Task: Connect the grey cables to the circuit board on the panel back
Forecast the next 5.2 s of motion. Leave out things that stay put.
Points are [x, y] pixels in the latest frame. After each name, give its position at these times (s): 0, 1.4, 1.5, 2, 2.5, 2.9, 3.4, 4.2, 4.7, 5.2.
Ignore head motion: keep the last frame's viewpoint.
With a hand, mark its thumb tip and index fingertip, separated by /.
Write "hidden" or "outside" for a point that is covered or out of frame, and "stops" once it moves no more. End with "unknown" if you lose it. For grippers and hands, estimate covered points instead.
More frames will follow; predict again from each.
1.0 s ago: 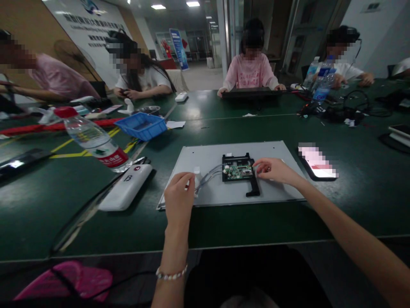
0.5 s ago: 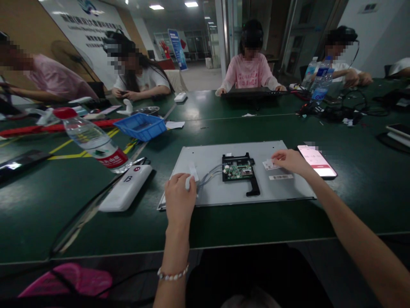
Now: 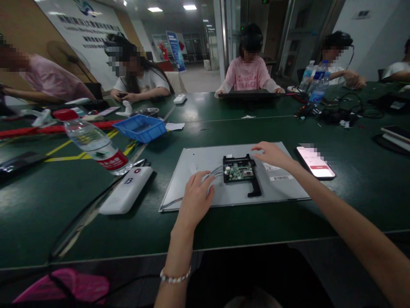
small white tape piece: [229, 157] [229, 157] [229, 157] [229, 157] [229, 157] [229, 157] [251, 152] [263, 155] stops
left hand: [211, 186]/[216, 178] [213, 189]/[221, 183] [214, 189]/[221, 184] [215, 189]/[222, 184] [215, 189]/[223, 185] [215, 189]/[223, 185] [216, 191]/[223, 187] [211, 185]/[216, 178] [201, 189]/[200, 178] [195, 187]/[197, 177]
right hand: [254, 155]/[250, 151] [270, 168]/[265, 164] [271, 167]/[267, 165] [268, 168]/[264, 164] [270, 167]/[268, 167] [276, 160]/[275, 160] [253, 155]/[252, 155] [272, 160]/[268, 155] [276, 166]/[271, 165] [275, 163]/[272, 164]

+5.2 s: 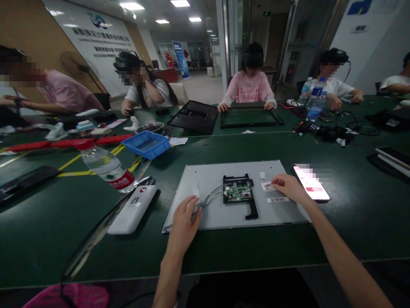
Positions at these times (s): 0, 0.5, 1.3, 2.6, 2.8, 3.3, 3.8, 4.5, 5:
small white tape piece: [266, 186] [266, 186] [266, 186] [266, 186] [266, 186] [268, 186] [270, 185] [257, 192] [256, 192]
small white tape piece: [262, 175] [262, 175] [263, 175] [231, 175] stops
left hand: [200, 210]/[202, 199] [215, 189]/[215, 177] [229, 200]/[230, 170] [229, 204]/[229, 171] [229, 204]/[228, 171] [229, 204]/[230, 172] [230, 204]/[230, 171] [250, 198]/[258, 193] [251, 201]/[256, 197]
right hand: [274, 185]/[272, 185] [269, 181]/[263, 175] [266, 178]/[260, 176] [241, 175]/[237, 174] [267, 179]/[263, 174] [274, 186]/[271, 183] [278, 186]/[276, 185] [259, 192]/[258, 191] [258, 194]/[256, 194]

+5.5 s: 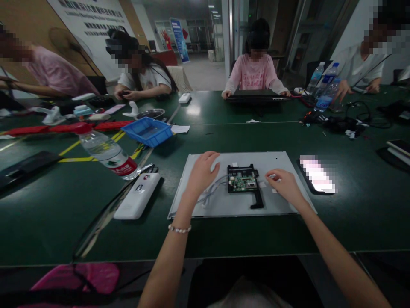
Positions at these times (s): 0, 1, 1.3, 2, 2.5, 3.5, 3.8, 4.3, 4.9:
long white tape strip: [204, 184] [212, 193] [213, 191] [213, 194] [214, 195] [211, 187] [211, 187] [205, 186] [204, 182]
small white tape piece: [262, 184] [262, 184] [262, 184] [262, 185] [259, 184] [269, 178] stops
small white tape piece: [234, 164] [234, 164] [234, 164] [234, 164] [234, 164] [234, 164] [234, 164] [235, 164] [259, 161]
left hand: [219, 164]/[222, 156] [206, 181]/[209, 180] [212, 190]/[214, 181] [213, 198]/[210, 185] [215, 198]/[216, 188] [216, 200]/[219, 199] [213, 199]/[216, 198] [202, 195]/[205, 191] [204, 197]/[205, 190]
right hand: [269, 179]/[266, 177] [269, 180]/[266, 180] [269, 180]/[265, 180] [265, 186]/[262, 185] [263, 184]/[260, 184] [272, 180]/[270, 178] [275, 169]/[272, 163] [236, 167]/[234, 167] [263, 165]/[258, 162]

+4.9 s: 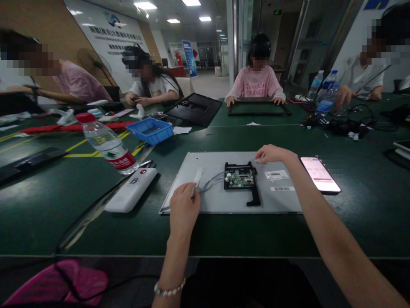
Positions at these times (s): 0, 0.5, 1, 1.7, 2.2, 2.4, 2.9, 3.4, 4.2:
small white tape piece: [258, 160] [257, 159] [257, 159] [257, 158] [255, 156] [246, 155] [231, 162] stops
left hand: [197, 191]/[199, 185] [206, 190]/[204, 183] [212, 176]/[210, 167] [234, 169]/[235, 159] [230, 183]/[231, 158] [227, 191]/[232, 160] [225, 187]/[231, 160] [227, 192]/[229, 157] [227, 190]/[230, 157]
right hand: [262, 163]/[256, 161] [259, 163]/[255, 157] [260, 163]/[255, 157] [260, 161]/[255, 157] [256, 157]/[255, 157] [247, 156]/[247, 156] [233, 163]/[234, 165] [236, 162]/[235, 163] [276, 179]/[272, 176]

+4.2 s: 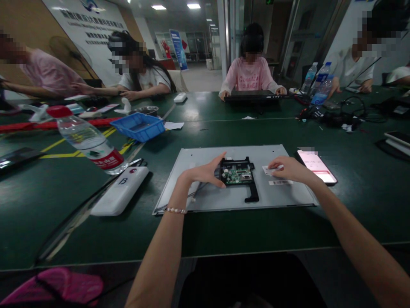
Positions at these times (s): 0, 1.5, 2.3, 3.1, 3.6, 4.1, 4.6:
small white tape piece: [268, 169] [255, 172] stops
left hand: [224, 187]/[226, 152] [250, 177]/[257, 178] [250, 178]/[258, 179] [250, 178]/[261, 170] [251, 178]/[261, 170] [252, 178]/[262, 171] [246, 169]/[254, 162]
right hand: [273, 173]/[269, 170] [258, 176]/[252, 153] [258, 173]/[251, 158] [262, 169]/[254, 157] stops

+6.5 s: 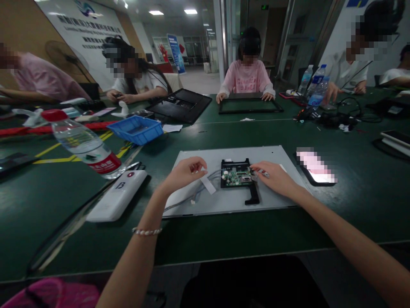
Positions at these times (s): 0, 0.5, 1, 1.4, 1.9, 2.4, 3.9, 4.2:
long white tape strip: [208, 184] [209, 185] [208, 184] [208, 184] [193, 176] [191, 182] stops
small white tape piece: [254, 177] [254, 177] [255, 176] [257, 174] [266, 171] stops
small white tape piece: [228, 160] [228, 160] [228, 160] [228, 160] [228, 160] [228, 159] [257, 156] [257, 157]
left hand: [205, 172]/[206, 171] [210, 187]/[209, 176] [211, 188]/[209, 175] [205, 174]/[204, 171] [192, 166]/[196, 168] [196, 168]/[200, 162] [199, 167]/[204, 162] [199, 167]/[204, 162]
right hand: [259, 174]/[249, 169] [259, 174]/[250, 170] [256, 180]/[252, 174] [262, 174]/[259, 172] [270, 165]/[266, 161] [228, 163]/[226, 156] [262, 161]/[255, 158] [263, 160]/[256, 157]

